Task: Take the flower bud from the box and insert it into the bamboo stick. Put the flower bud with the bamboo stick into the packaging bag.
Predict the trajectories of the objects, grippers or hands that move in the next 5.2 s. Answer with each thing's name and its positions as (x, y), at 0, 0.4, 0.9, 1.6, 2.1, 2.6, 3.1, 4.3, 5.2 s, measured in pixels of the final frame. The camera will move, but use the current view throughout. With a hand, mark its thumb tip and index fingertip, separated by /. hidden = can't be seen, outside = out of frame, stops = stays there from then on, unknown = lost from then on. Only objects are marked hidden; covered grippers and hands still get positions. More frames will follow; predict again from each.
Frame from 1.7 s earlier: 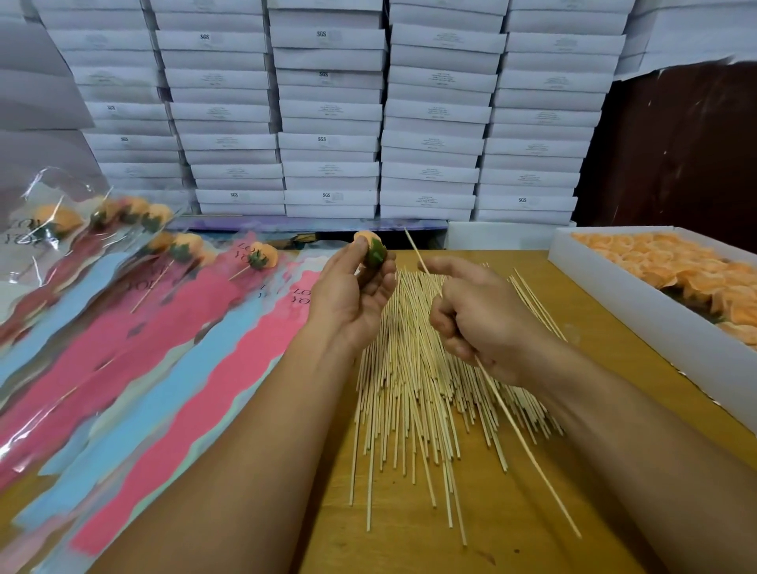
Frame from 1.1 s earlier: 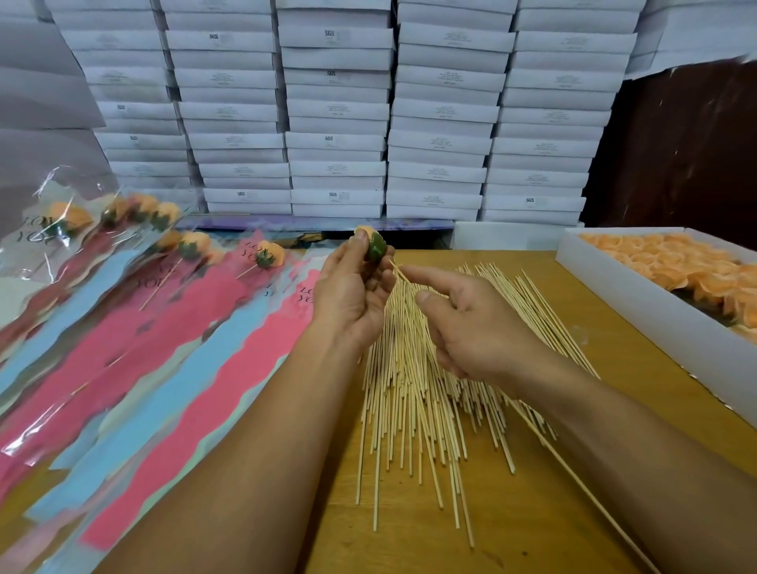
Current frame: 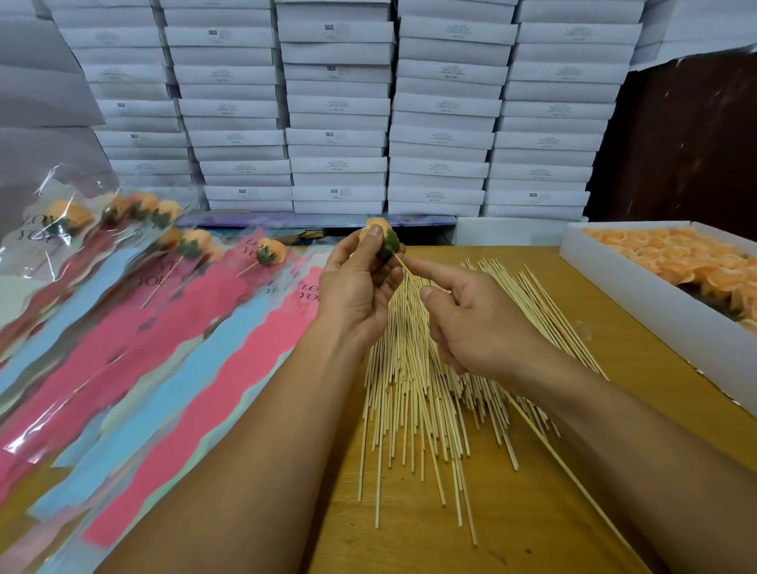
orange flower bud: (382, 236) (382, 236) (382, 237) (389, 245) (416, 240) (434, 249) (441, 251) (443, 239) (468, 231)
bamboo stick: (511, 400) (512, 399) (512, 400) (515, 401) (510, 386) (504, 370) (494, 398) (513, 392) (521, 398)
hot pink LOVE YOU packaging bag: (225, 381) (225, 381) (225, 381) (225, 381) (225, 381) (225, 381) (245, 397) (443, 443) (436, 465)
left hand: (382, 232)/(375, 233) (383, 233)/(377, 234) (385, 234)/(377, 234) (393, 245)/(384, 240) (374, 245)/(367, 251) (325, 304)/(314, 280) (304, 308)/(301, 318) (393, 278)/(366, 263) (391, 299)/(388, 290)
right hand: (424, 283)/(400, 242) (426, 282)/(401, 244) (426, 282)/(400, 242) (426, 288)/(410, 301) (451, 285)/(428, 297) (457, 287)/(436, 295) (456, 302)/(437, 304) (425, 326)/(438, 319) (434, 317)/(464, 300)

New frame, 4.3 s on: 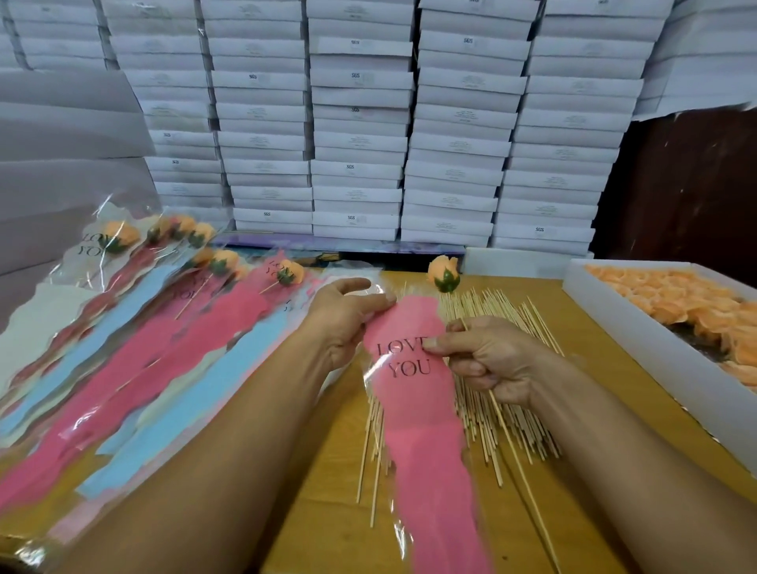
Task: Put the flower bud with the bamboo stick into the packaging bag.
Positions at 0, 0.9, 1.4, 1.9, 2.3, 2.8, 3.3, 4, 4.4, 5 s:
orange flower bud: (445, 273) (469, 266) (455, 284) (449, 284) (442, 279) (445, 248) (472, 236) (460, 204) (449, 213) (420, 249)
bamboo stick: (502, 414) (511, 421) (515, 430) (530, 413) (532, 411) (516, 400) (491, 351) (445, 307) (432, 361) (426, 398)
hot pink LOVE YOU packaging bag: (426, 444) (421, 463) (419, 471) (387, 480) (388, 485) (388, 491) (409, 484) (374, 509) (419, 461) (404, 455)
left hand: (399, 304)/(376, 289) (396, 323)/(395, 316) (398, 325)/(400, 326) (395, 336)/(395, 335) (403, 336)/(402, 334) (402, 339)/(404, 338) (417, 341)/(420, 341) (414, 361)/(432, 380) (414, 332)/(430, 345) (410, 316)/(429, 319)
right hand: (425, 350)/(438, 344) (435, 342)/(463, 328) (439, 315)/(446, 337) (472, 329)/(460, 333) (462, 320)/(449, 330) (462, 301)/(450, 313) (467, 274)/(454, 278) (452, 250)/(438, 248) (436, 267)/(421, 275) (435, 281)/(400, 300)

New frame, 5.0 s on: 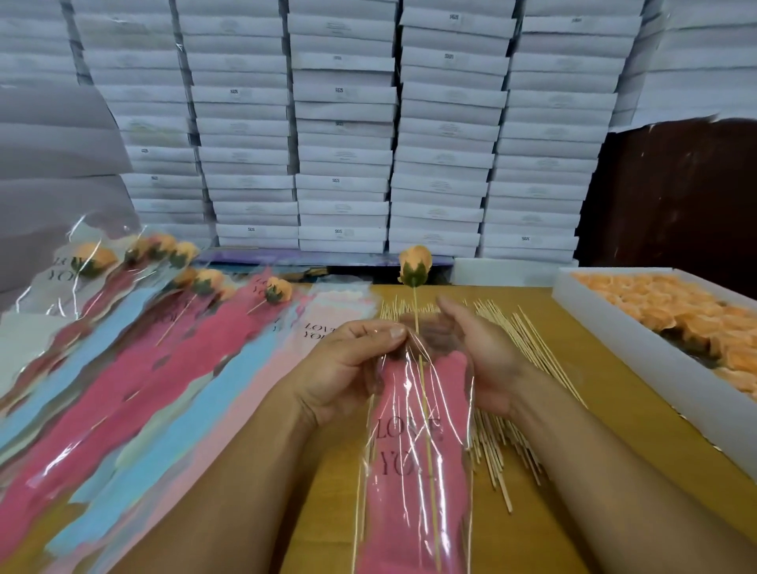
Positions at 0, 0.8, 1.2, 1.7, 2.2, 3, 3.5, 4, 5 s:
orange flower bud: (414, 265) (427, 318) (428, 329) (414, 374) (385, 340) (427, 290) (150, 200) (138, 249) (147, 263)
bamboo stick: (427, 420) (447, 446) (436, 453) (406, 487) (418, 440) (406, 368) (124, 258) (91, 293) (102, 299)
hot pink LOVE YOU packaging bag: (418, 497) (433, 519) (417, 513) (385, 510) (418, 477) (370, 439) outside outside (132, 304)
left hand: (409, 336)/(428, 337) (422, 350)/(428, 358) (411, 339)/(419, 352) (406, 320)/(396, 336) (357, 282)/(352, 292) (404, 403)/(387, 371) (102, 278)/(108, 269) (49, 304)/(42, 242) (108, 293)/(105, 267)
right hand: (431, 298)/(396, 317) (430, 311)/(426, 303) (424, 318)/(426, 313) (430, 295)/(401, 334) (399, 426)/(422, 431) (417, 336)/(406, 357) (416, 348)/(401, 369) (413, 356)/(400, 374) (440, 332)/(423, 342)

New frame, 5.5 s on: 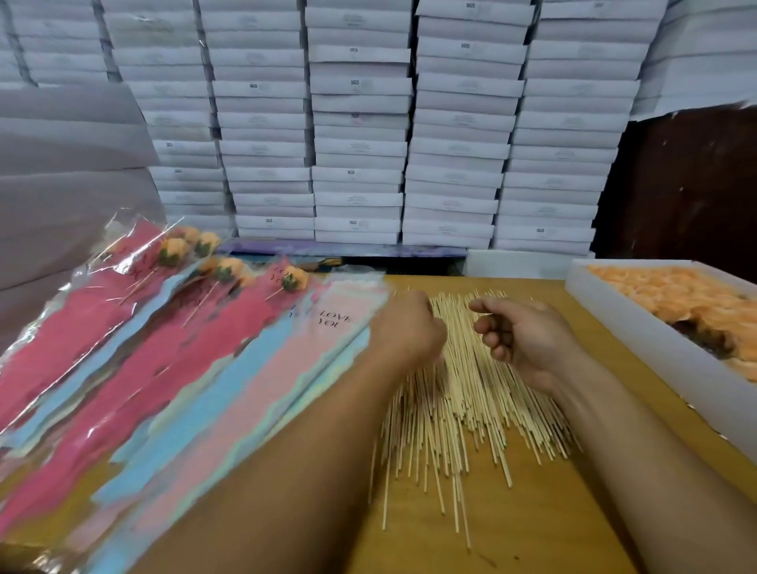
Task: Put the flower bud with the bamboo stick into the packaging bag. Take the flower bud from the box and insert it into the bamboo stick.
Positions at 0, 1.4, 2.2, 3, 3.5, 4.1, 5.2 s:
orange flower bud: hidden hidden (661, 304) (446, 296) (437, 295) (418, 278) (417, 250)
bamboo stick: hidden hidden hidden hidden hidden (526, 394) (525, 410)
left hand: (431, 319)/(429, 320) (454, 333)/(439, 345) (485, 314)/(479, 298) (463, 297)/(449, 285) (453, 294)/(432, 283) (420, 274)/(434, 280) (415, 246)/(432, 251)
right hand: (479, 302)/(467, 309) (699, 358)/(718, 351) (647, 290)/(672, 298) (470, 329)/(487, 333) (483, 326)/(481, 331) (479, 331)/(469, 323) (455, 304)/(434, 262)

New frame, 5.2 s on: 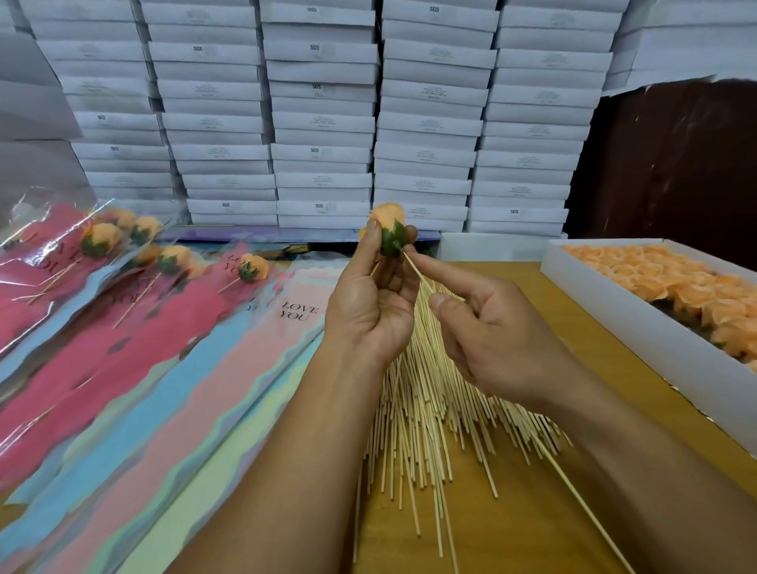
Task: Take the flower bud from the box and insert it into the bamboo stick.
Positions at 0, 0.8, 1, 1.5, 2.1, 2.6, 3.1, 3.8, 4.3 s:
orange flower bud: (387, 228) (389, 229) (389, 229) (390, 231) (392, 234) (399, 225) (417, 239) (437, 265) (429, 276)
bamboo stick: (515, 408) (521, 412) (523, 413) (525, 415) (529, 415) (539, 413) (544, 417) (530, 400) (522, 416)
light pink LOVE YOU packaging bag: (201, 412) (201, 412) (201, 412) (201, 412) (201, 412) (201, 412) (201, 412) (201, 412) (223, 417)
left hand: (384, 225)/(404, 230) (388, 225)/(402, 224) (388, 227)/(401, 227) (388, 226)/(402, 226) (392, 229)/(402, 228) (402, 225)/(409, 226) (391, 240)/(413, 266) (296, 324)/(273, 323) (302, 303)/(282, 330)
right hand: (432, 290)/(406, 241) (435, 287)/(410, 239) (437, 289)/(410, 241) (436, 289)/(410, 241) (439, 291)/(413, 240) (443, 282)/(423, 240) (452, 292)/(440, 314) (461, 306)/(441, 310) (446, 314)/(432, 326)

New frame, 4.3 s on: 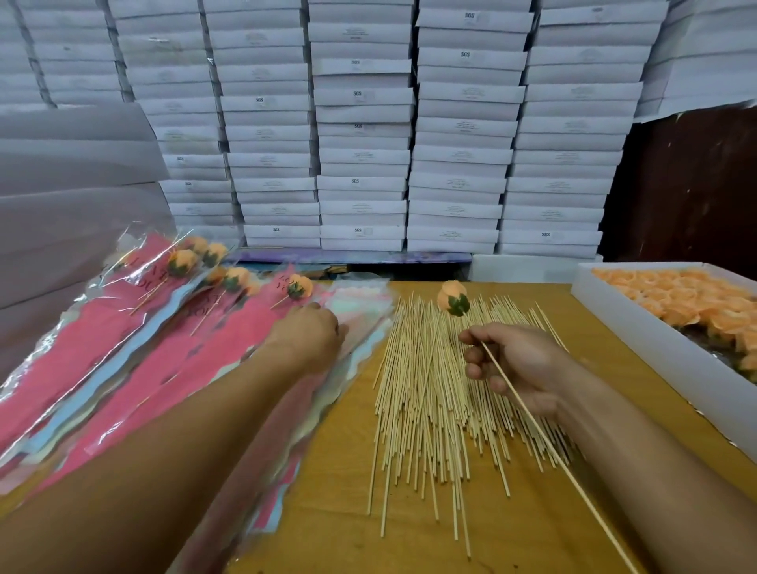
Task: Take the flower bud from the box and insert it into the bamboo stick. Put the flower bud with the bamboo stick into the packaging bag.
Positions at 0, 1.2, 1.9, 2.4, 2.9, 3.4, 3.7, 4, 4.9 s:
orange flower bud: (453, 298) (434, 283) (414, 294) (437, 285) (456, 276) (460, 289) (451, 292) (438, 289) (497, 216)
bamboo stick: (538, 428) (526, 419) (507, 422) (530, 424) (511, 423) (516, 432) (531, 436) (535, 434) (470, 315)
light pink LOVE YOU packaging bag: (282, 408) (437, 418) (425, 419) (408, 451) (421, 457) (426, 472) (439, 478) (417, 477) (354, 468)
left hand: (342, 319)/(324, 342) (417, 318)/(416, 324) (397, 323)/(391, 316) (418, 337)/(417, 319) (423, 346)/(414, 334) (426, 348)/(423, 349) (428, 340)/(431, 356) (421, 335)/(422, 338) (402, 343)/(426, 360)
right hand: (468, 332)/(455, 343) (459, 334)/(439, 343) (448, 355)/(433, 363) (462, 337)/(447, 348) (464, 338)/(459, 345) (463, 338)/(459, 349) (463, 338)/(456, 350) (462, 335)/(449, 348) (485, 240)/(476, 246)

